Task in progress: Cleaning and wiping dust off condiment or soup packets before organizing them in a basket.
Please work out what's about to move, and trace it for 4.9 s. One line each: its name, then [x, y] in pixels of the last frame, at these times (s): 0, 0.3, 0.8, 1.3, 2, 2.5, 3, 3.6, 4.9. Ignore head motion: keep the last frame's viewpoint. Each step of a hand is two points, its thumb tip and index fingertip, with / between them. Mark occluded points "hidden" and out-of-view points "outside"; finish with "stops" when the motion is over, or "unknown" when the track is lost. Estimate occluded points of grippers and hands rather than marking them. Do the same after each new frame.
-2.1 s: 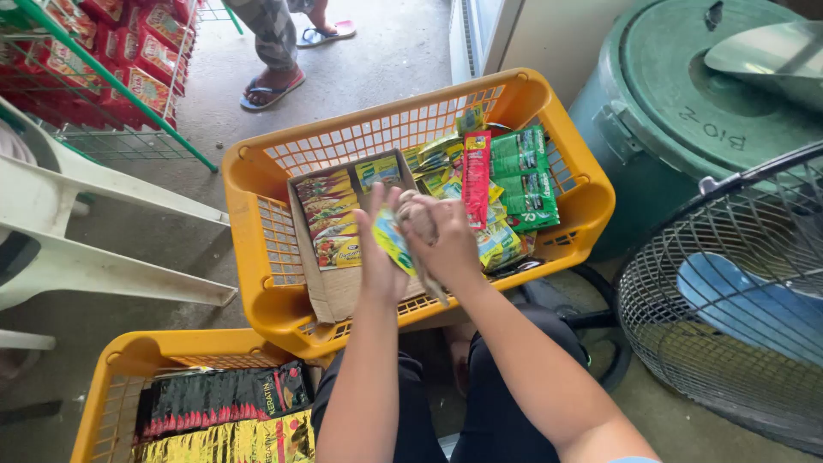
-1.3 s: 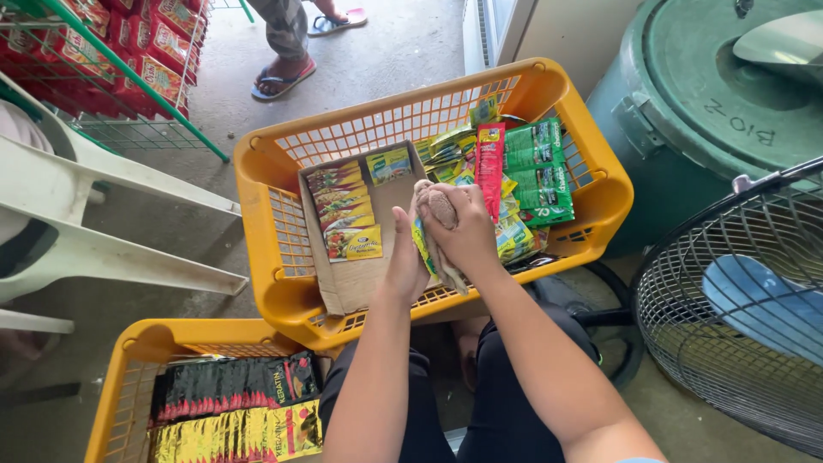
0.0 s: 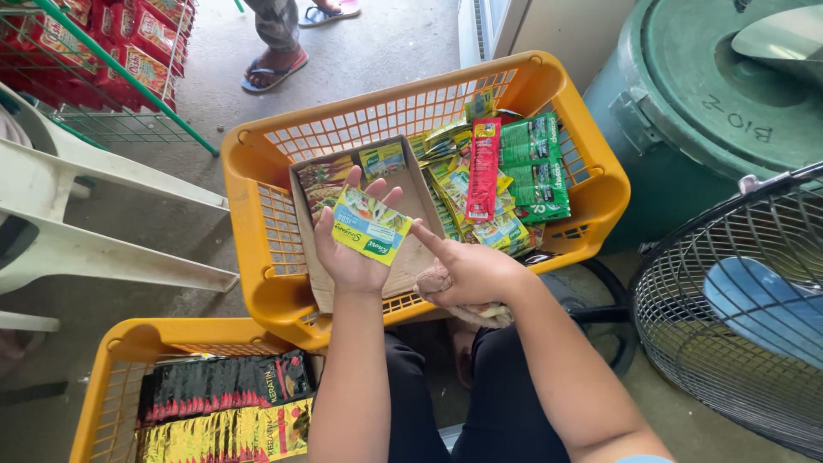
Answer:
yellow-green Knorr soup mix packet: [370, 225] [368, 226] [397, 238] [385, 237] [384, 232] [385, 234] [412, 245] [441, 258] hidden
beige cleaning cloth: [453, 293] [452, 289] [450, 273] [447, 269] [446, 240] [445, 241] [410, 238] [462, 198] [421, 256]
left hand: [323, 208]/[352, 168] [320, 212]/[350, 169] [365, 207]/[404, 180] [336, 209]/[386, 174] [348, 206]/[386, 174] [348, 209]/[389, 176] [377, 202]/[410, 176] [426, 212]/[459, 196] [378, 195]/[380, 188]
right hand: [431, 307]/[415, 223] [430, 304]/[412, 222] [421, 278]/[418, 200] [426, 275]/[421, 194] [436, 253]/[437, 176] [439, 256]/[436, 181] [390, 255]/[392, 209] [448, 190]/[468, 175] [400, 235]/[400, 221]

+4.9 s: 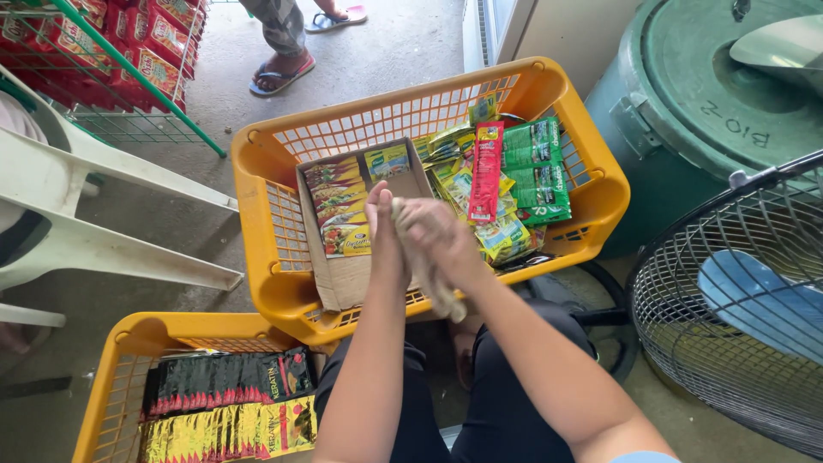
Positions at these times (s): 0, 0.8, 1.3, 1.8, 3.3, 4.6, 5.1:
yellow-green Knorr soup mix packet: hidden hidden [405, 219] [403, 217] [389, 207] [427, 248] [376, 207]
beige cleaning cloth: [424, 251] [434, 222] [431, 227] [432, 230] [415, 241] [442, 202] [406, 237]
left hand: [383, 191]/[385, 185] [398, 204]/[432, 192] [382, 197]/[414, 172] [379, 196]/[409, 168] [359, 201]/[381, 168] [397, 210]/[406, 188] [343, 196]/[367, 167]
right hand: [405, 230]/[404, 217] [413, 211]/[434, 188] [411, 219]/[427, 196] [410, 225]/[426, 203] [392, 242]/[401, 210] [420, 208]/[448, 186] [387, 264]/[389, 214]

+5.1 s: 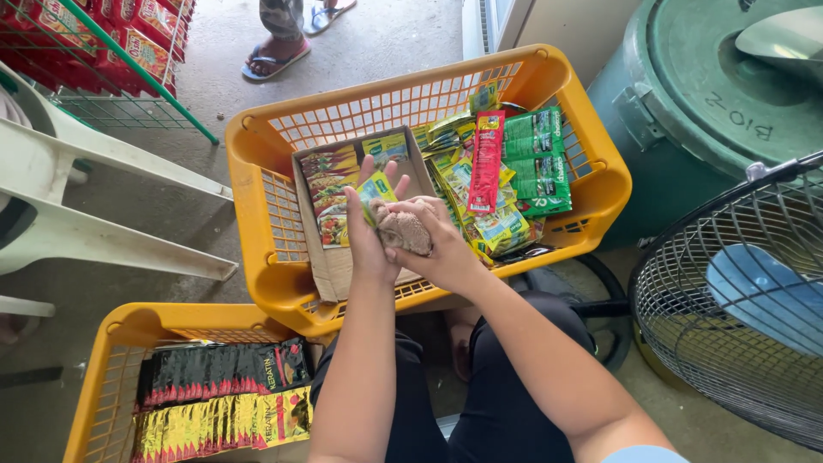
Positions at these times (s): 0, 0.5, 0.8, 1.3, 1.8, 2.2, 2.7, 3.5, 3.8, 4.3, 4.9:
yellow-green Knorr soup mix packet: [377, 199] [415, 226] [426, 239] [401, 224] [395, 210] [390, 198] [395, 195] [386, 207] [374, 205] [390, 209] [418, 225]
beige cleaning cloth: [406, 230] [439, 201] [442, 194] [420, 215] [414, 223] [414, 236] [415, 237] [420, 232] [415, 235] [418, 230] [430, 221]
left hand: [343, 188]/[368, 158] [384, 188]/[414, 161] [395, 199]/[430, 176] [373, 189]/[405, 167] [378, 187]/[401, 171] [364, 184]/[387, 162] [373, 186]/[389, 159] [369, 186]/[374, 159] [338, 189]/[352, 160] [353, 186]/[382, 164] [407, 190]/[416, 158]
right hand: [387, 257]/[390, 206] [413, 218]/[440, 181] [419, 210]/[444, 172] [406, 231]/[417, 185] [398, 230]/[403, 195] [402, 243]/[402, 204] [404, 246]/[399, 205] [408, 239]/[410, 202] [410, 245]/[410, 206] [417, 236]/[416, 197] [420, 217]/[424, 186]

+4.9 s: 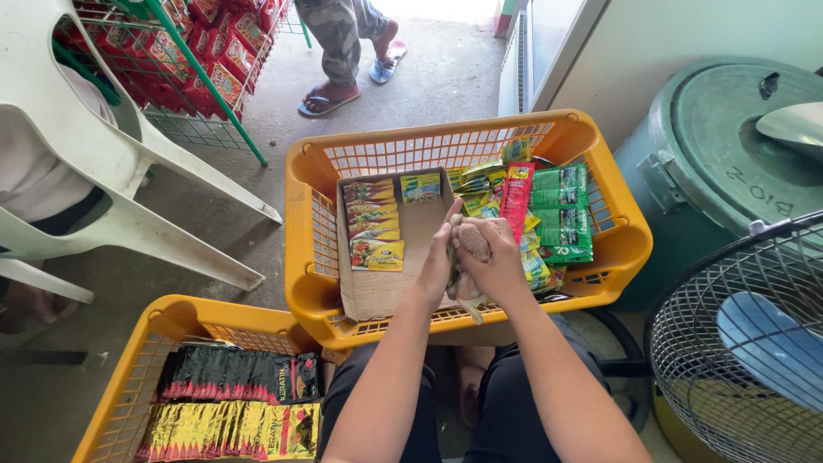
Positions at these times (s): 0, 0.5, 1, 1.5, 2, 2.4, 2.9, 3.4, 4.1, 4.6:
yellow-green Knorr soup mix packet: [451, 255] [452, 254] [445, 250] [418, 236] [419, 229] [457, 252] [475, 232] [467, 236] [453, 237] [417, 191]
beige cleaning cloth: [471, 250] [471, 249] [463, 254] [449, 281] [503, 237] [512, 242] stops
left hand: [447, 221]/[456, 194] [443, 226]/[457, 200] [436, 221]/[449, 196] [395, 214]/[402, 188] [404, 216]/[383, 200] [455, 258]/[459, 248] [458, 247]/[451, 238] [458, 239]/[455, 234] [438, 259]/[424, 215] [454, 295]/[452, 296]
right hand: [454, 248]/[460, 220] [454, 244]/[463, 220] [445, 253]/[452, 224] [435, 291]/[426, 257] [490, 248]/[505, 221] [456, 277]/[454, 240] [487, 241]/[485, 238] [472, 253]/[473, 242] [475, 233]/[473, 237] [430, 186]/[430, 189]

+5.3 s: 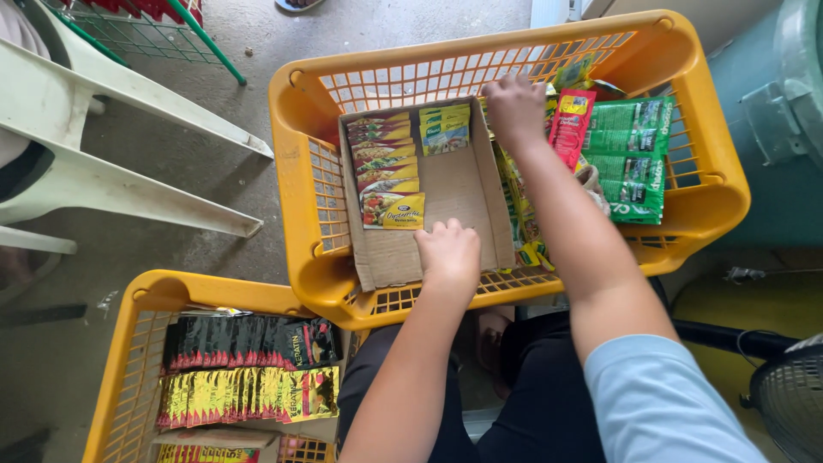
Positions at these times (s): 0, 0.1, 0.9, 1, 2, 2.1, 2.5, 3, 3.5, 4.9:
beige cleaning cloth: [588, 190] [588, 190] [588, 190] [588, 190] [563, 214] [536, 258] [554, 261] [534, 223] [509, 213] [546, 266]
yellow-green Knorr soup mix packet: hidden [498, 109] [516, 100] [512, 136] [476, 233] [482, 237] hidden hidden hidden hidden
left hand: [459, 243]/[461, 246] [459, 241]/[462, 245] [482, 205]/[458, 175] [483, 177]/[450, 149] [443, 211]/[473, 183] [461, 215]/[493, 186] [522, 249]/[555, 237] [530, 228]/[519, 190] [502, 187]/[513, 179] [537, 189]/[526, 140]
right hand: [493, 94]/[488, 93] [515, 97]/[511, 91] [540, 99]/[546, 100] [541, 119]/[537, 114] [562, 203]/[565, 166] [538, 252]/[539, 212] [537, 245]/[551, 216] [517, 217]/[529, 200] [515, 210]/[517, 213] [546, 252]/[524, 229]

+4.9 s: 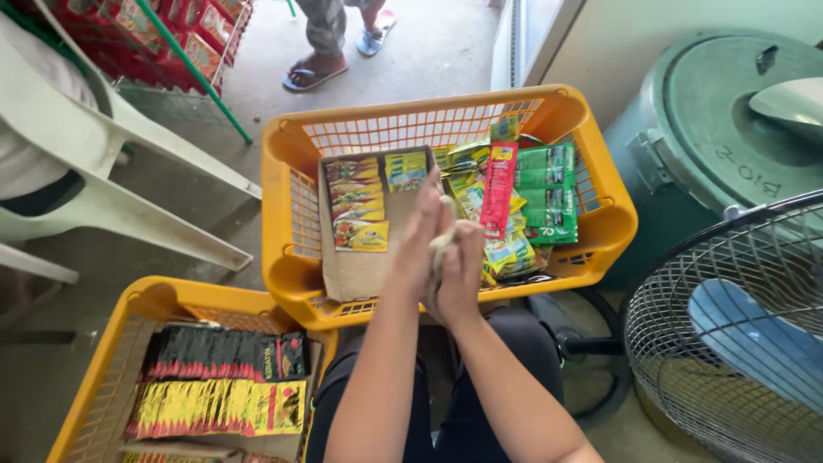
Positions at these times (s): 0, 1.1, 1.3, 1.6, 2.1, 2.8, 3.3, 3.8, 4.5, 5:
beige cleaning cloth: [441, 251] [508, 185] [510, 191] [527, 197] [435, 218] [420, 224] [432, 214] [444, 205] [414, 230] [421, 226]
yellow-green Knorr soup mix packet: hidden [422, 221] [419, 223] [406, 220] [386, 211] [400, 195] hidden hidden [404, 197] [413, 197]
left hand: [436, 195]/[438, 166] [382, 198]/[414, 184] [399, 204]/[418, 188] [398, 217]/[393, 182] [382, 209]/[379, 193] [398, 202]/[403, 168] [409, 198]/[429, 177] [421, 202]/[436, 182] [384, 194]/[411, 180] [397, 195]/[424, 185]
right hand: [452, 249]/[442, 235] [568, 156]/[565, 150] [567, 174]/[558, 159] [611, 192]/[608, 166] [474, 209]/[462, 204] [409, 240]/[418, 203] [419, 220]/[435, 197] [435, 210]/[451, 188] [403, 237]/[411, 207] [408, 231]/[420, 203]

